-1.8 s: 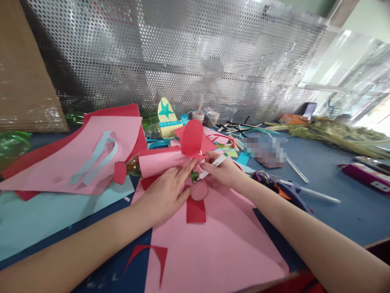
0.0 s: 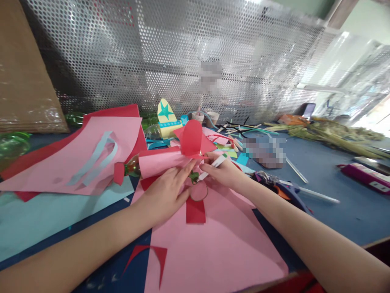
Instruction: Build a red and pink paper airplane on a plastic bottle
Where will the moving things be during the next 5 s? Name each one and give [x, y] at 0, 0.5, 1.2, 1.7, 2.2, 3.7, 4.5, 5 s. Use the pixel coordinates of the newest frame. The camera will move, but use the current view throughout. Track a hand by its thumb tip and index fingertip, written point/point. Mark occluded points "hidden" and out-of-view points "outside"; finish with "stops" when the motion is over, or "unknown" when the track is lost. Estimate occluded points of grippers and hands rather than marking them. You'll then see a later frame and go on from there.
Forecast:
right hand: [200, 167]/[203, 169] [201, 168]/[203, 169] [201, 169]/[201, 170] [200, 169]/[198, 170] [199, 169]/[197, 169] [200, 168]/[199, 169] [203, 165]/[210, 167] [205, 162]/[213, 165]

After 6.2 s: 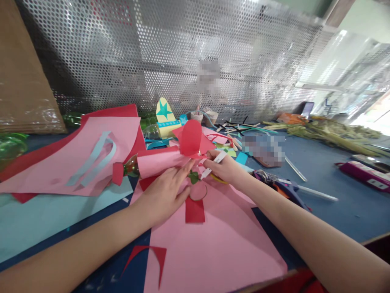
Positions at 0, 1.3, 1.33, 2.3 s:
left hand: [189, 185]/[196, 160] [188, 184]/[194, 168] [188, 184]/[193, 169] [187, 185]/[192, 173]

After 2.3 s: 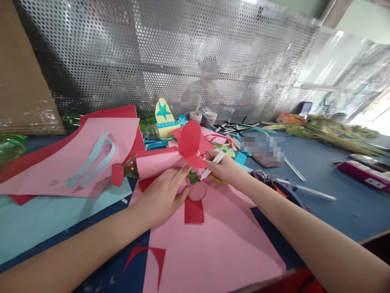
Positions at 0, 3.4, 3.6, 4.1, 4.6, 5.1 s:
red and pink bottle airplane: [168, 161] [186, 156] [180, 148] [179, 156] [173, 153] [180, 156]
white marker with green end: [213, 164] [233, 133] [222, 137] [201, 179] [198, 187] [207, 179]
left hand: [186, 186]/[192, 173] [139, 142]/[151, 139] [137, 141]/[147, 139] [153, 152]/[155, 151] [144, 145]/[153, 151] [160, 157]/[156, 156]
right hand: [202, 162]/[212, 165] [217, 136]/[217, 149] [228, 128]/[224, 140] [190, 170]/[181, 173] [181, 186]/[176, 179] [191, 178]/[189, 178]

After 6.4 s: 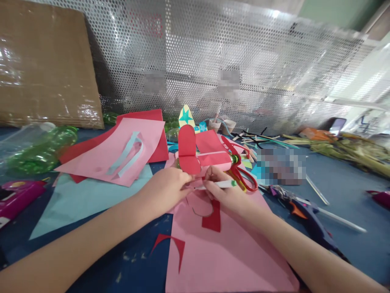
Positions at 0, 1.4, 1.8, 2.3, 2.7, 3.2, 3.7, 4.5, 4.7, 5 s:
left hand: [193, 186]/[192, 189] [186, 194]/[187, 191] stops
right hand: [204, 182]/[209, 184] [208, 183]/[210, 184] [211, 181]/[217, 183] [207, 193]/[210, 193] [206, 190]/[209, 189] [205, 182]/[208, 182] [204, 181]/[209, 181] [213, 187]/[218, 188] [213, 188]/[218, 188] [208, 189]/[208, 189]

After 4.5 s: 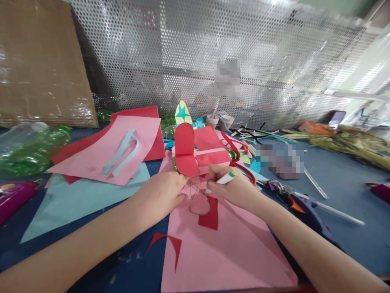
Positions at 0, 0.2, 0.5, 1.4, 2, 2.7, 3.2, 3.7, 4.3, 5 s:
right hand: [210, 185]/[215, 185] [210, 185]/[215, 186] [204, 187]/[204, 187] [210, 164]/[219, 176] [203, 175]/[209, 177] stops

